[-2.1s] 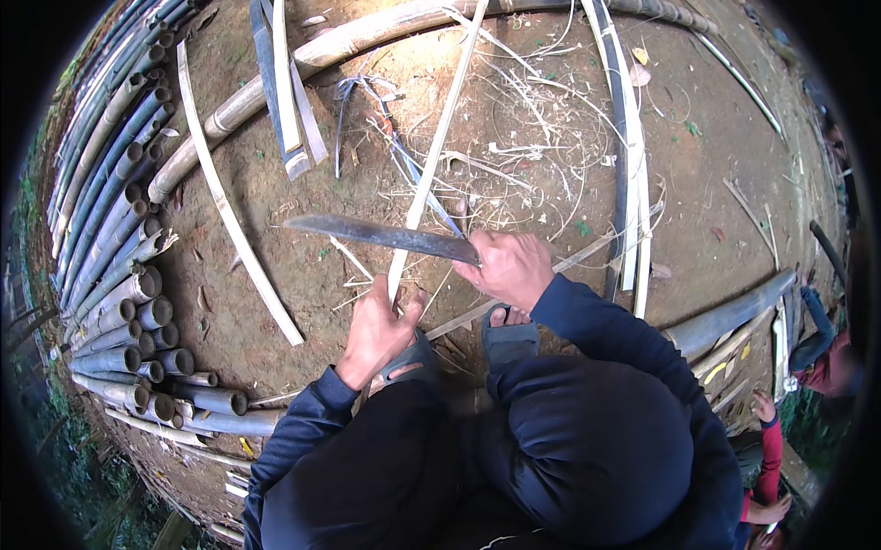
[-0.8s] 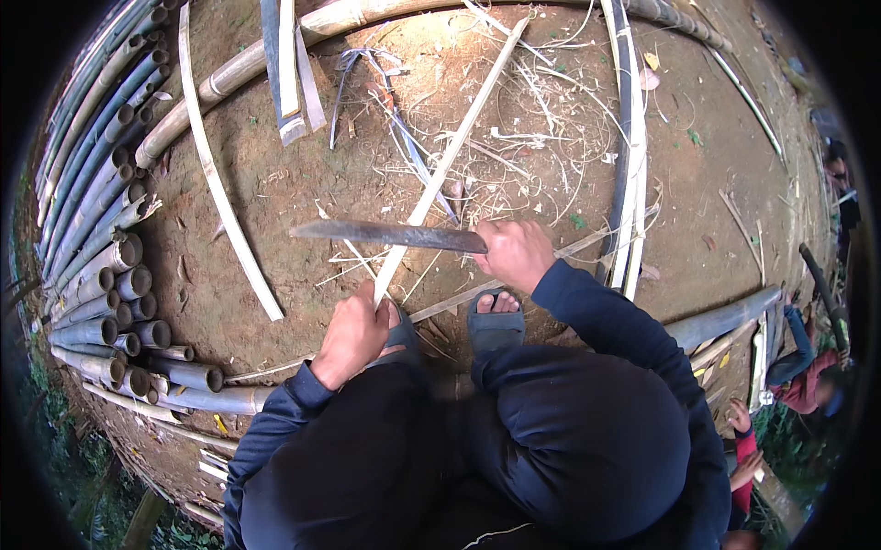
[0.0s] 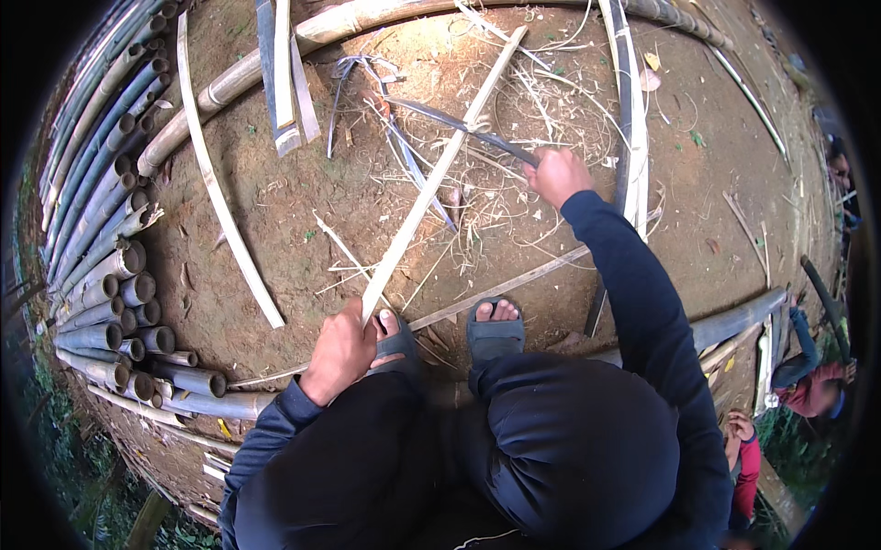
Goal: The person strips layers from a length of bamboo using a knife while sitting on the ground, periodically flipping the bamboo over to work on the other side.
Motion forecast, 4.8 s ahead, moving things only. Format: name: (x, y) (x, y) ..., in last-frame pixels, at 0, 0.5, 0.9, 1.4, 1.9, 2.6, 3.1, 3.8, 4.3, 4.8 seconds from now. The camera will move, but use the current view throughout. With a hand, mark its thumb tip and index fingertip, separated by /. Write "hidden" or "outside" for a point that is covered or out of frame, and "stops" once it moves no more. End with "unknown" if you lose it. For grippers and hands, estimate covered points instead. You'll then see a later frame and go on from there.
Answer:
machete with wooden handle: (479, 133) (439, 168) (430, 180) (497, 113) (484, 108) (517, 88) (537, 120) (550, 175) stops
bamboo strip with dark outer skin: (429, 188) (413, 193) (408, 198) (414, 202) (416, 192) (416, 193) (424, 203) (418, 199) (414, 206) (418, 215)
left hand: (367, 321)/(362, 315) (349, 332)/(345, 327) (349, 339)/(347, 331) (341, 354)/(339, 345) (340, 355)/(333, 347) (337, 355)/(327, 346) (371, 364)/(351, 372) (350, 316)/(365, 348) (353, 312)/(364, 346) (359, 314)/(368, 355)
right hand: (518, 171)/(530, 171) (496, 191)/(505, 183) (490, 193)/(500, 185) (535, 143)/(545, 143) (529, 137)/(540, 136) (550, 119)/(562, 119) (545, 160)/(553, 171) (459, 270)/(462, 258) (501, 376)/(496, 400) (445, 230)/(432, 231)

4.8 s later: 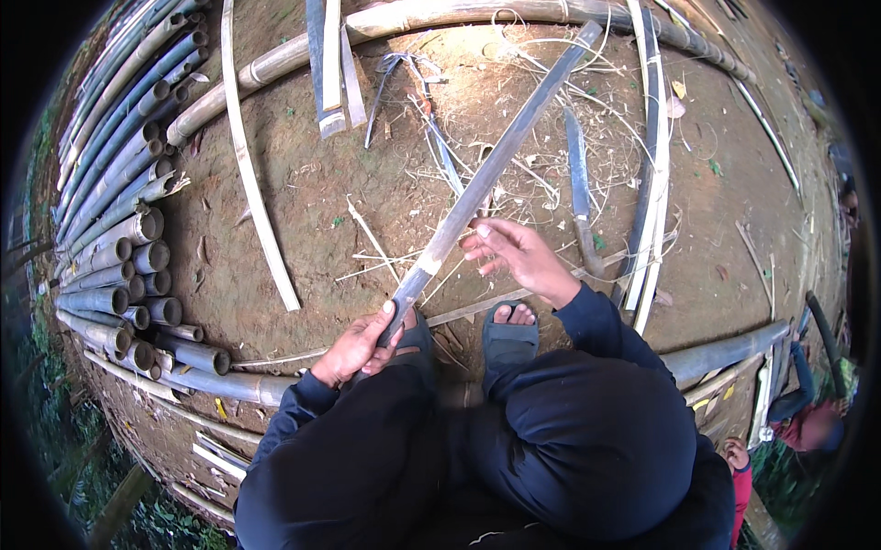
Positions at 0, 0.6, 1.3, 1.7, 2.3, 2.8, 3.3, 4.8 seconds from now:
bamboo strip with dark outer skin: (465, 209) (486, 215) (505, 197) (520, 211) (366, 106) (361, 28) stops
left hand: (389, 302)/(391, 344) (390, 321)/(378, 328) (397, 328)/(396, 345) (405, 341)/(403, 342) (373, 135)/(372, 164) (353, 61)/(332, 56) (383, 90)/(362, 78) (358, 131)/(353, 127)
right hand: (484, 229)/(469, 230) (506, 187)/(501, 193) (530, 170)/(511, 177) (570, 159)/(542, 166) (443, 283)/(433, 290) (511, 281)/(503, 283) (508, 282)/(503, 284) (557, 212)/(565, 199)

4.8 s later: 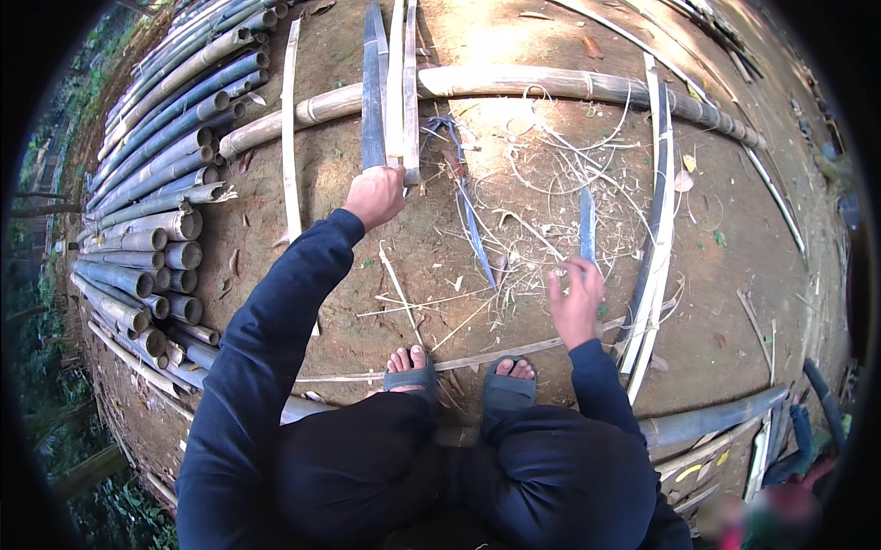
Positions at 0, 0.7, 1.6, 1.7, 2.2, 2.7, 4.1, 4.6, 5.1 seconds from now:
long bamboo strip with dark outer skin: (658, 203) (658, 203) (658, 203) (654, 245) (668, 249) (639, 235) (448, 230) (465, 284) (389, 209)
left hand: (394, 185)/(391, 180) (406, 252)/(397, 251) (406, 178)/(413, 157) (406, 180)/(412, 158) (444, 202)/(446, 180) (595, 212)/(572, 204) (428, 243)/(429, 272) (417, 298)/(407, 310) (221, 372)/(259, 305)
right hand: (560, 276)/(568, 266) (420, 188)/(420, 163) (627, 314)/(641, 310) (626, 313)/(638, 310) (641, 296)/(634, 295) (577, 269)/(573, 271) (568, 309)/(589, 289) (466, 275)/(464, 262) (425, 212)/(428, 209)

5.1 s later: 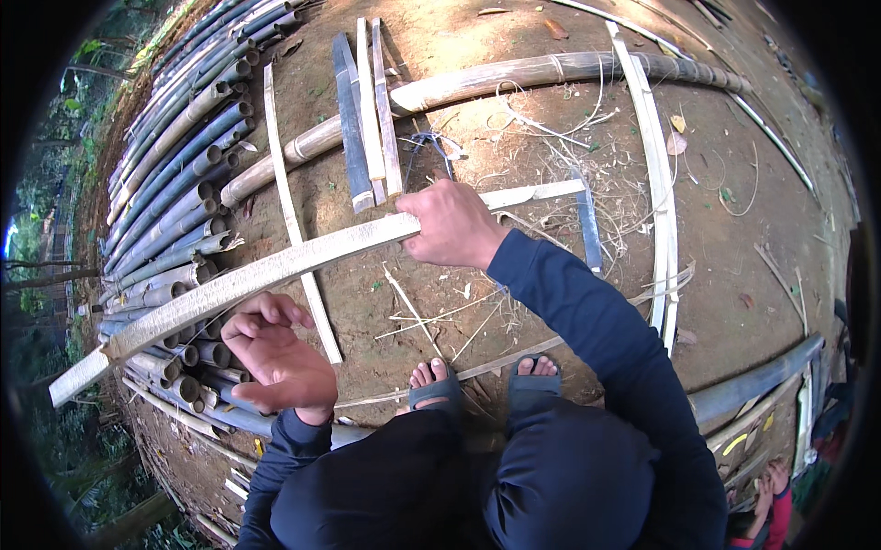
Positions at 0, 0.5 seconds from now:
long bamboo strip with dark outer skin: (379, 231) (337, 213)
left hand: (233, 397)/(265, 336) (50, 289)/(107, 222)
right hand: (413, 227)/(416, 224) (387, 222)/(404, 195)

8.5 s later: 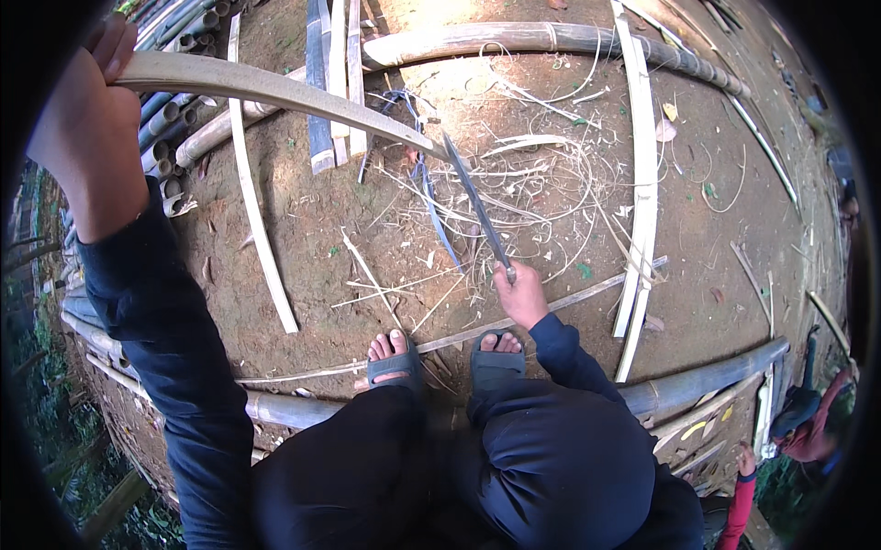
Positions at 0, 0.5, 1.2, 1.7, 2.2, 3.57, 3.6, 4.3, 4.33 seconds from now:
machete with wooden handle: (485, 223) (518, 236) (473, 271) (473, 271) (473, 271) (371, 292) (372, 291) (523, 147) (532, 145)
long bamboo strip with dark outer skin: hidden hidden (477, 161) (454, 224) (424, 246) (431, 238) (429, 237) (426, 250) (418, 249)
right hand: (494, 269)/(498, 276) (518, 273)/(525, 287) (493, 233)/(465, 257) (472, 205)/(439, 213) (484, 221)/(483, 201) (473, 306)/(470, 284) (475, 303)/(472, 281) (550, 202)/(556, 194) (562, 195)/(568, 188)

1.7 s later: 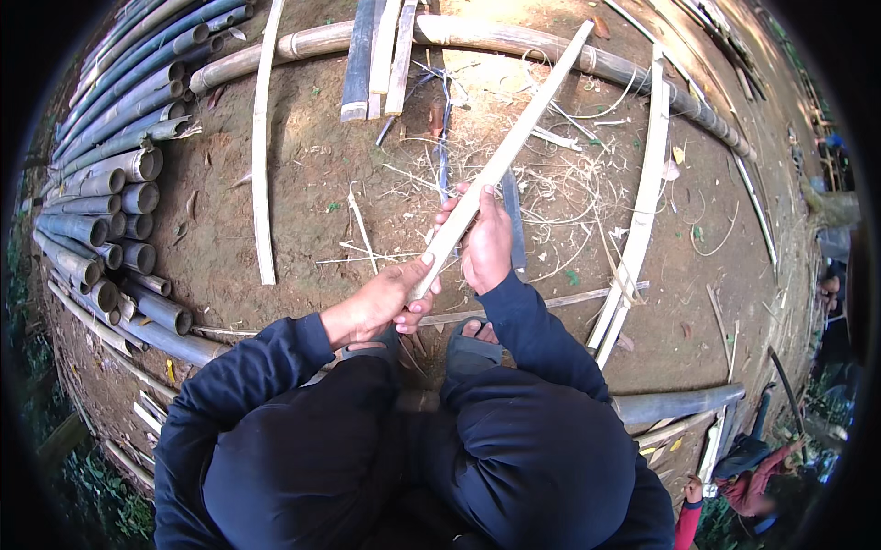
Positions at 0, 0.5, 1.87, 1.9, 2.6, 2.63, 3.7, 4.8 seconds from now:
machete with wooden handle: (516, 236) (516, 236) (408, 233) (409, 233) (560, 144) (565, 145) (481, 149) (422, 205)
long bamboo strip with dark outer skin: (475, 199) (447, 212) (454, 206) (453, 204) (454, 214) (446, 210) (439, 176) (426, 158)
left hand: (429, 258)/(441, 292) (419, 246)/(425, 277) (425, 245)/(438, 271) (426, 244)/(439, 269) (423, 251)/(436, 276) (419, 254)/(432, 279) (407, 251)/(418, 270) (406, 234)/(419, 246)
right hand: (495, 187)/(460, 188) (500, 205)/(502, 186) (474, 283)/(477, 261) (477, 281)/(480, 258) (562, 203)/(569, 197) (573, 200)/(580, 195) (513, 205)/(520, 203) (471, 250)/(479, 231)

